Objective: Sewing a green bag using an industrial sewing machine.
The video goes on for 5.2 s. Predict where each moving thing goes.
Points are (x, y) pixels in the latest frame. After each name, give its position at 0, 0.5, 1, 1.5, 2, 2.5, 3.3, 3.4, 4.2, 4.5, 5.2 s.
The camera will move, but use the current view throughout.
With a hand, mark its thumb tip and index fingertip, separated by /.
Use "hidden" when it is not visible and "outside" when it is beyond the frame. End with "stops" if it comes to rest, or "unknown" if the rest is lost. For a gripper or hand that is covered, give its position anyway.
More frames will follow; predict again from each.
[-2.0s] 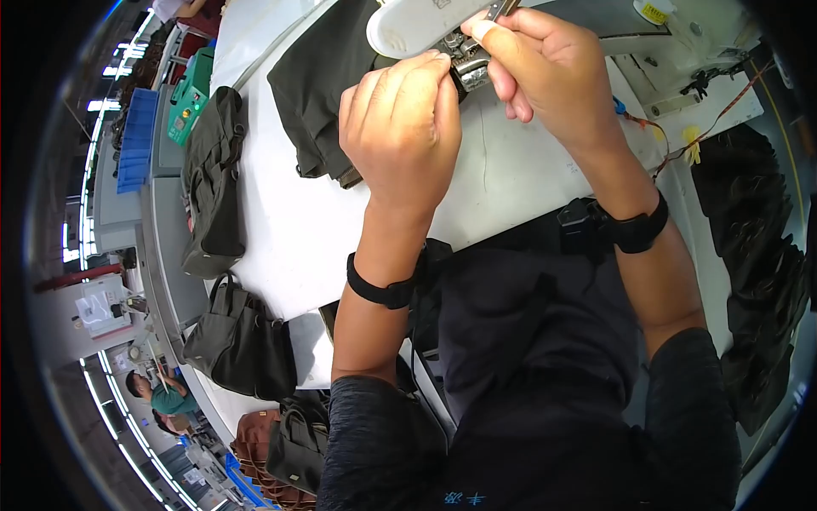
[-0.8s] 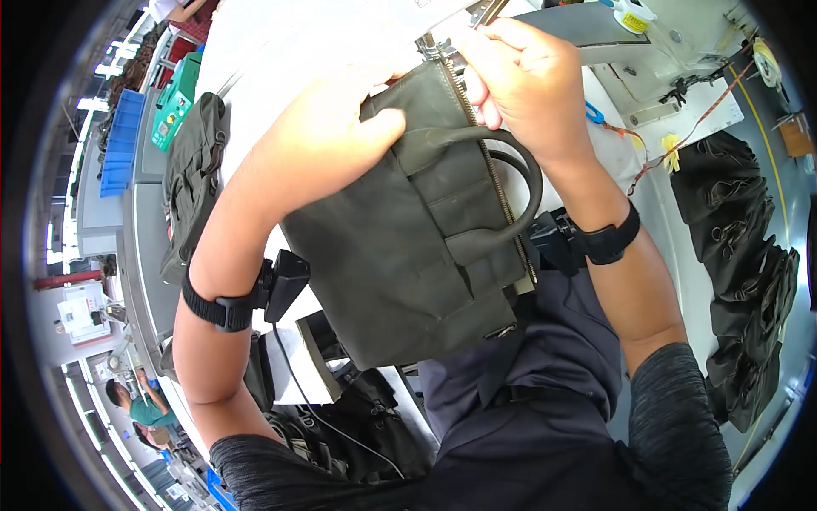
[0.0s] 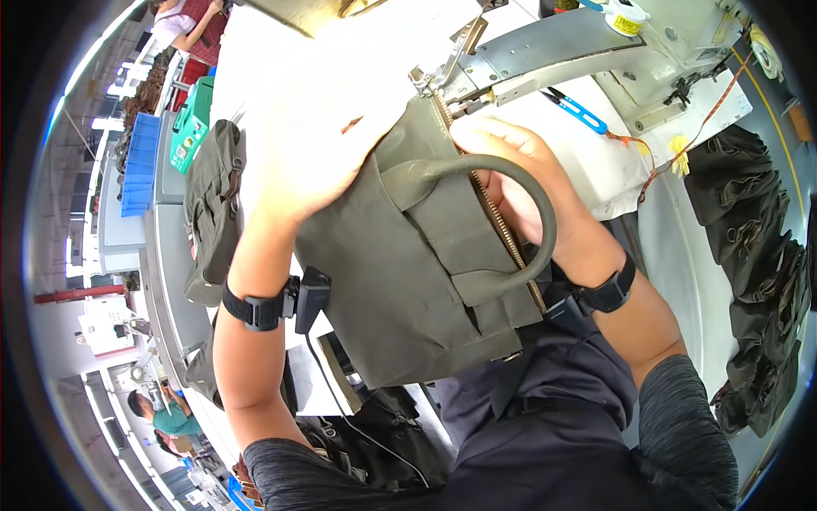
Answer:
olive green zippered handbag: (419, 255) (423, 250) (421, 250) (422, 249) (421, 235) (432, 214) (402, 261) (394, 259) (407, 252) (408, 246) (397, 234)
left hand: (384, 118)/(378, 109) (406, 129)/(404, 111) (404, 120)/(414, 101) (411, 118)/(421, 97) (405, 94)/(405, 73) (395, 41)/(409, 36) (494, 274)/(496, 257) (483, 275)/(490, 263) (490, 270)/(496, 279) (485, 272)/(494, 281) (484, 277)/(492, 283)
right hand: (465, 127)/(448, 147) (452, 132)/(464, 166) (452, 140)/(438, 147) (468, 153)/(453, 149) (466, 129)/(450, 124) (528, 165)/(511, 176) (511, 251)/(518, 275) (508, 252)/(512, 277) (503, 256)/(505, 282) (505, 255)/(505, 283) (497, 253)/(499, 284)

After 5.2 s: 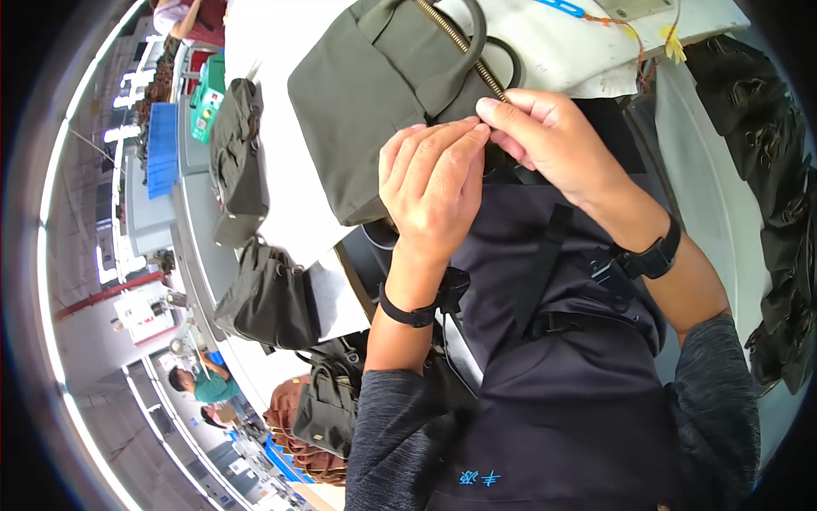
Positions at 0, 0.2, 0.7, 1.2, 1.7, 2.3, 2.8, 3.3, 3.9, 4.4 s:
olive green zippered handbag: (383, 96) (392, 80) (401, 105) (390, 75) (391, 62) (372, 60) (361, 60) (353, 60) (330, 48) (338, 45)
left hand: (474, 134)/(478, 132) (477, 137)/(487, 117) (366, 116)/(341, 118) (442, 64)/(426, 35) (436, 72)/(423, 32) (414, 35)/(407, 2) (416, 36)/outside (412, 47)/(413, 8) (390, 37)/(397, 19) (424, 45)/(395, 19)
right hand: (480, 104)/(490, 140) (482, 104)/(487, 138) (476, 107)/(486, 141) (487, 94)/(495, 125) (490, 103)/(498, 146) (461, 61)/(477, 96) (451, 52)/(471, 88) (441, 38)/(449, 69) (413, 13)/(422, 36) outside/(436, 28)

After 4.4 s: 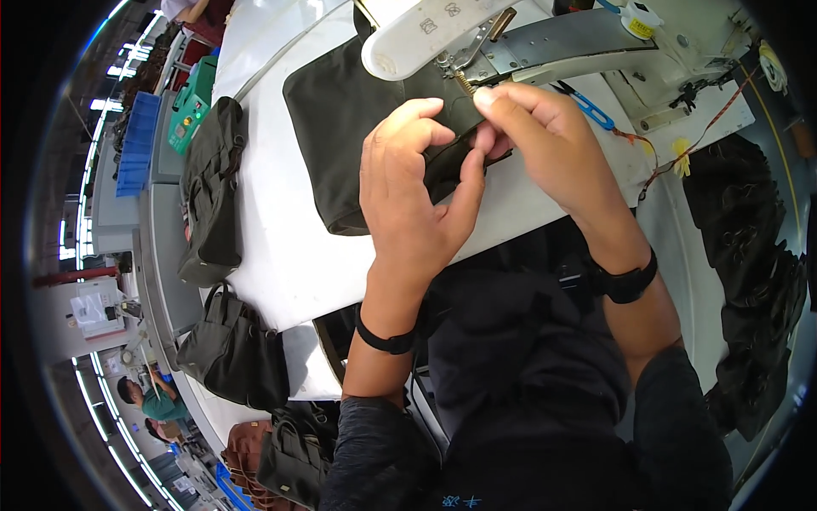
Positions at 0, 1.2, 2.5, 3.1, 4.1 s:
olive green zippered handbag: (364, 128) (372, 145) (348, 125) (344, 116) (341, 111)
left hand: (461, 151)/(444, 121) (469, 140)/(450, 116) (454, 128)/(454, 93) (444, 112)/(442, 89) (431, 95)/(437, 84)
right hand: (480, 97)/(476, 130) (481, 97)/(476, 118) (468, 110)/(462, 144) (464, 88)/(444, 115) (513, 52)/(512, 93)

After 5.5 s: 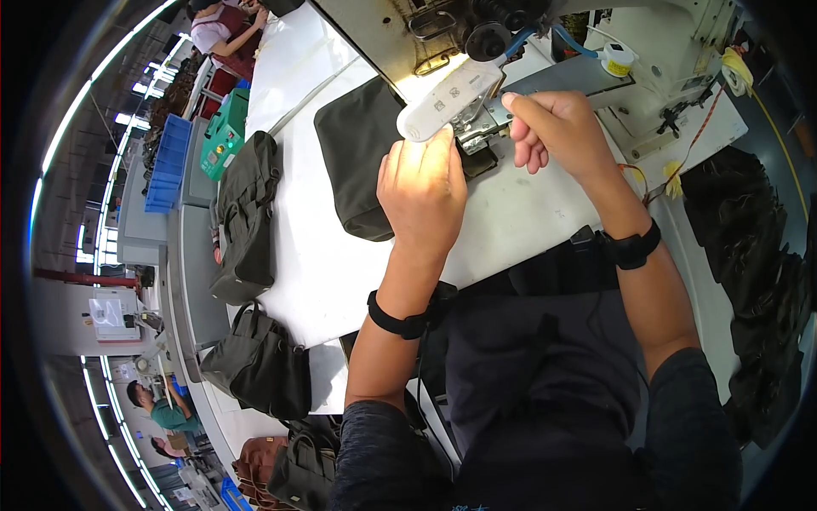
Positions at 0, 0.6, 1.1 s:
olive green zippered handbag: (373, 153) (379, 147) (388, 171)
left hand: (446, 144)/(447, 133) (441, 167)/(422, 143) (375, 237)/(375, 217)

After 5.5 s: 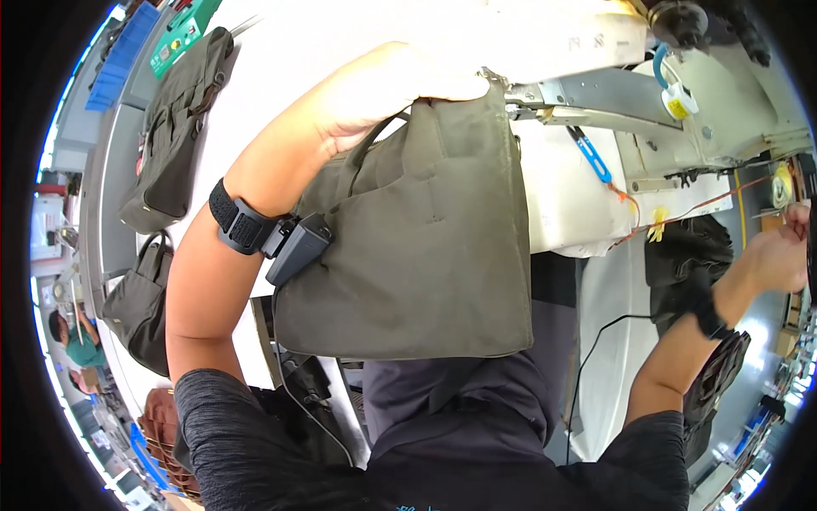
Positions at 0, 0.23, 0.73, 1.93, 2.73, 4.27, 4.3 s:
olive green zippered handbag: (415, 236) (427, 235) (424, 238) (437, 236) (461, 234) (443, 208) (443, 213)
left hand: (465, 83)/(482, 89) (449, 85)/(465, 71) (435, 78)/(447, 58) (464, 80)/(468, 68) (485, 107)/(474, 102) (475, 103)/(439, 68) (472, 103)/(442, 67)
right hand: (804, 201)/(803, 184) (588, 107)/(577, 117) (533, 116)/(530, 127) (522, 125)/(494, 127) (539, 102)/(544, 94) (538, 85)/(538, 64) (537, 85)/(538, 65)

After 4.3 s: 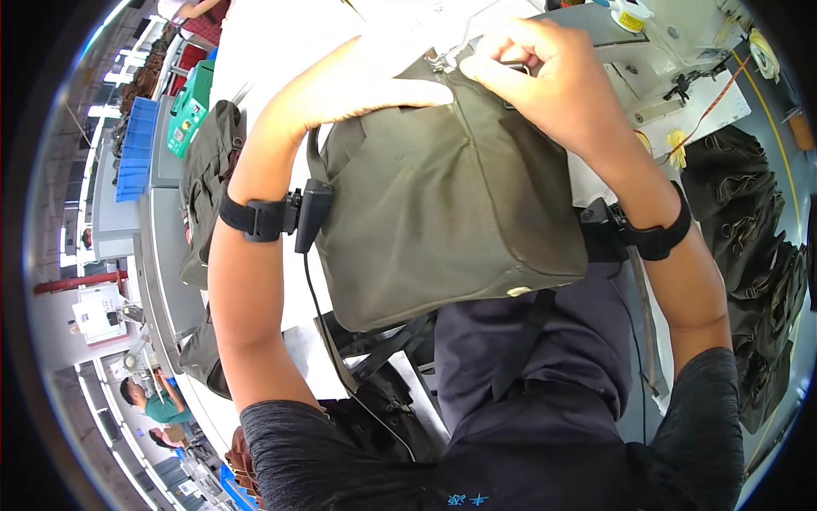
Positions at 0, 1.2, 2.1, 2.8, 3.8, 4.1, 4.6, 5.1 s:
olive green zippered handbag: (444, 198) (454, 197) (454, 195) (449, 193) (449, 193) (417, 187) (378, 134) (376, 139)
left hand: (439, 96)/(404, 76) (427, 95)/(445, 32) (451, 91)/(458, 11) (460, 91)/(475, 14) (463, 101)/(487, 12) (434, 83)/(460, 10) (403, 195)/(391, 113) (451, 158)/(437, 88)
right hand: (476, 59)/(473, 41) (465, 59)/(482, 60) (465, 59)/(495, 64) (473, 59)/(482, 51) (466, 56)/(474, 53) (471, 78)/(486, 76) (463, 124)/(457, 119) (466, 142)/(466, 152)

